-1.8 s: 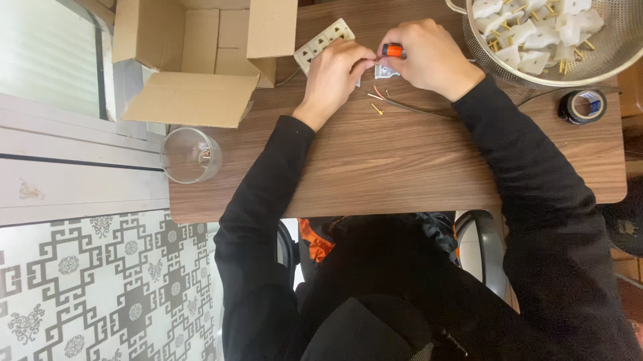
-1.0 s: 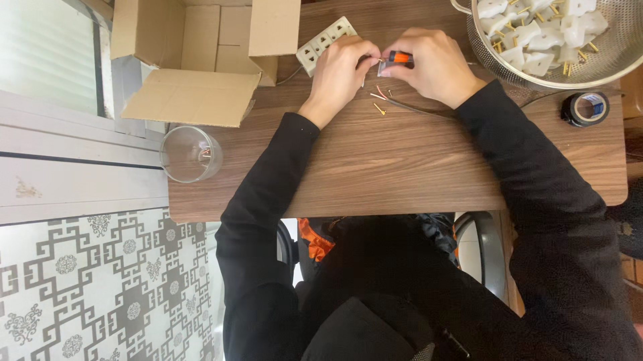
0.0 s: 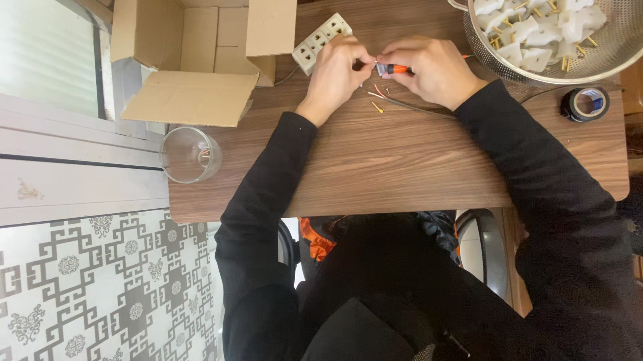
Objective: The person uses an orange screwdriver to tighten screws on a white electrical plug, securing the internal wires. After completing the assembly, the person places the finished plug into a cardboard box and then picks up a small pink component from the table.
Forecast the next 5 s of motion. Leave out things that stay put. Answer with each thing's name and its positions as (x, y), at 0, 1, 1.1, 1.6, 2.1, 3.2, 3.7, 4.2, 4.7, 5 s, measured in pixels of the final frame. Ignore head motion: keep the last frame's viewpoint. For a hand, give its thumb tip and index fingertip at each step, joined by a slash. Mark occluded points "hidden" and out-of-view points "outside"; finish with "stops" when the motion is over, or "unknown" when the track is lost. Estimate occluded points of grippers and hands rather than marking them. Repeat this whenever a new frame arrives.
orange screwdriver: (400, 69) (401, 68) (402, 68) (399, 74) (403, 77) (397, 103) (398, 104) (398, 73) (401, 77) (400, 82)
brass plug pin: (378, 107) (378, 107) (378, 107) (378, 107) (378, 107) (378, 107) (377, 94) (377, 82) (376, 69) hidden
left hand: (372, 64)/(370, 69) (368, 64)/(372, 64) (371, 63)/(369, 61) (369, 63)/(364, 69) (368, 66)/(367, 68) (355, 48)/(360, 44) (365, 68)/(368, 66) (371, 74)/(374, 69) (365, 72)/(370, 75) (364, 70)/(370, 74)
right hand: (386, 74)/(379, 61) (388, 72)/(381, 60) (386, 74)/(381, 54) (395, 75)/(379, 62) (389, 86)/(381, 60) (381, 113)/(393, 103) (389, 104)/(390, 106) (398, 77)/(389, 67) (398, 77)/(386, 73) (400, 80)/(382, 71)

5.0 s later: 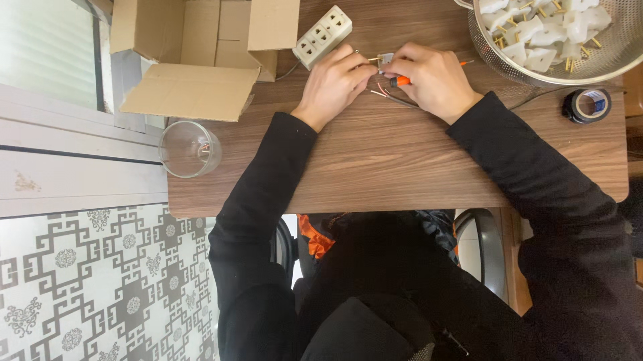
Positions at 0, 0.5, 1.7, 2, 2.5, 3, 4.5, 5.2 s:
orange screwdriver: (403, 80) (405, 71) (406, 63) (404, 72) (401, 75) (400, 76) (399, 79) (398, 81)
left hand: (366, 68)/(373, 72) (367, 68)/(376, 67) (368, 65)/(375, 63) (370, 62)/(375, 63) (366, 65)/(377, 61) (373, 64)/(376, 62) (350, 66)/(348, 57) (370, 64)/(367, 63)
right hand: (402, 79)/(384, 69) (396, 71)/(383, 62) (403, 61)/(384, 51) (402, 67)/(380, 61) (398, 75)/(384, 61) (401, 68)/(385, 61) (402, 72)/(387, 64) (402, 74)/(387, 68)

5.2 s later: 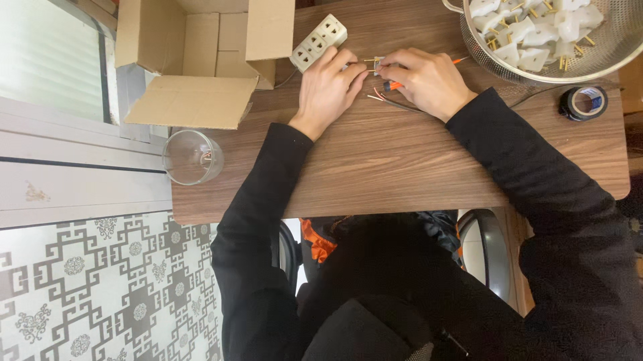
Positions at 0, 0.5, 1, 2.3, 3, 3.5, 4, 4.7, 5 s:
right hand: (398, 78)/(383, 73) (394, 78)/(382, 71) (400, 80)/(383, 69) (399, 77)/(381, 69) (401, 79)/(380, 72) (402, 77)/(383, 69) (393, 71)/(381, 56) (389, 74)/(377, 56) (391, 74)/(377, 59)

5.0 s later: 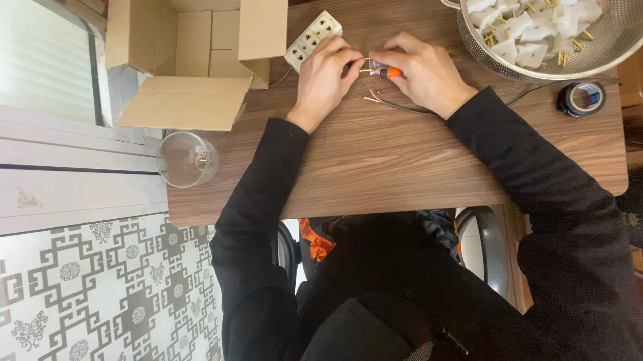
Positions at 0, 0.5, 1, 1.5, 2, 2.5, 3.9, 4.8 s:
orange screwdriver: (393, 72) (392, 78) (394, 77) (395, 77) (394, 79) (395, 76) (391, 104) (424, 66)
white plug cover half: hidden hidden hidden hidden hidden hidden (356, 88) (376, 59)
left hand: (362, 60)/(358, 60) (362, 59)/(361, 60) (362, 61)/(363, 60) (361, 62)/(362, 63) (363, 62)/(357, 70) (361, 63)/(360, 57) (357, 85)/(358, 45) (313, 58)/(313, 26)
right hand: (387, 71)/(373, 56) (396, 80)/(375, 60) (399, 72)/(375, 61) (402, 76)/(374, 59) (399, 74)/(375, 61) (403, 71)/(376, 53) (369, 88)/(363, 78) (383, 72)/(379, 54)

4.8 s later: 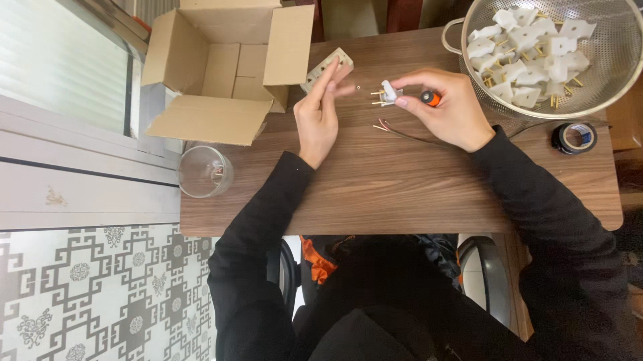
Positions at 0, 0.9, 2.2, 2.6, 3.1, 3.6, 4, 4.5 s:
orange screwdriver: (432, 98) (408, 102) (404, 112) (406, 108) (403, 104) (404, 105) (402, 109) (412, 95)
left hand: (332, 85)/(335, 58) (364, 91)/(376, 77) (381, 107)/(386, 81) (381, 108)/(385, 79) (382, 109)/(384, 88) (381, 107)/(382, 103) stops
right hand: (394, 101)/(392, 86) (413, 103)/(388, 88) (407, 110)/(391, 93) (397, 110)/(388, 94) (403, 105)/(390, 93) (405, 104)/(389, 92) (407, 109)/(389, 90) (390, 108)/(389, 92)

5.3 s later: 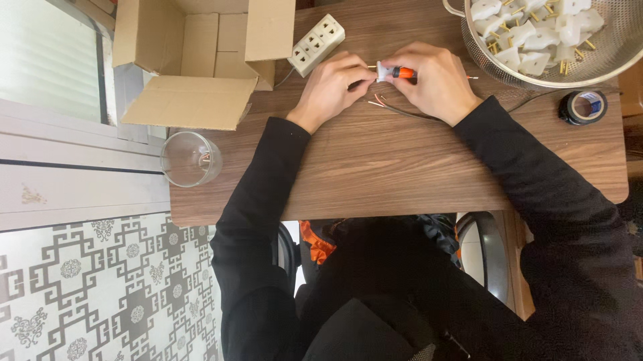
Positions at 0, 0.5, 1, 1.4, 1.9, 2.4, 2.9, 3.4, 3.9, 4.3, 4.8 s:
orange screwdriver: (406, 73) (404, 74) (401, 78) (404, 73) (416, 68) (412, 80) (406, 75) (369, 56) (366, 58) (367, 56) outside
white plug base half: (383, 76) (382, 75) (382, 74) (383, 72) (384, 71) (384, 74) (369, 63) (344, 48) (352, 52) (353, 51) (355, 5)
white plug cover half: (384, 71) (384, 70) (383, 69) (384, 67) (385, 66) (384, 69) (369, 58) (344, 43) (352, 47) (352, 47) (355, 1)
brass plug pin: (372, 66) (372, 66) (372, 65) (371, 63) hidden hidden hidden (324, 33) (329, 45) (330, 49) hidden
brass plug pin: hidden hidden (372, 77) (371, 73) hidden hidden hidden (320, 45) (329, 56) hidden hidden
left hand: (369, 79)/(375, 80) (370, 80)/(374, 81) (375, 81)/(371, 80) (382, 87)/(385, 53) (386, 76)/(379, 59) (384, 73)/(376, 66) (369, 67)/(368, 50) (341, 48)/(337, 30) (346, 52)/(342, 35) (345, 52)/(340, 44) (343, 16)/outside
right hand: (388, 77)/(384, 63) (387, 77)/(385, 63) (398, 77)/(383, 64) (398, 75)/(387, 62) (393, 73)/(387, 58) (395, 68)/(384, 61) (378, 71)/(374, 39) (358, 63)/(369, 56) (355, 60)/(367, 50) (363, 62)/(372, 57) outside

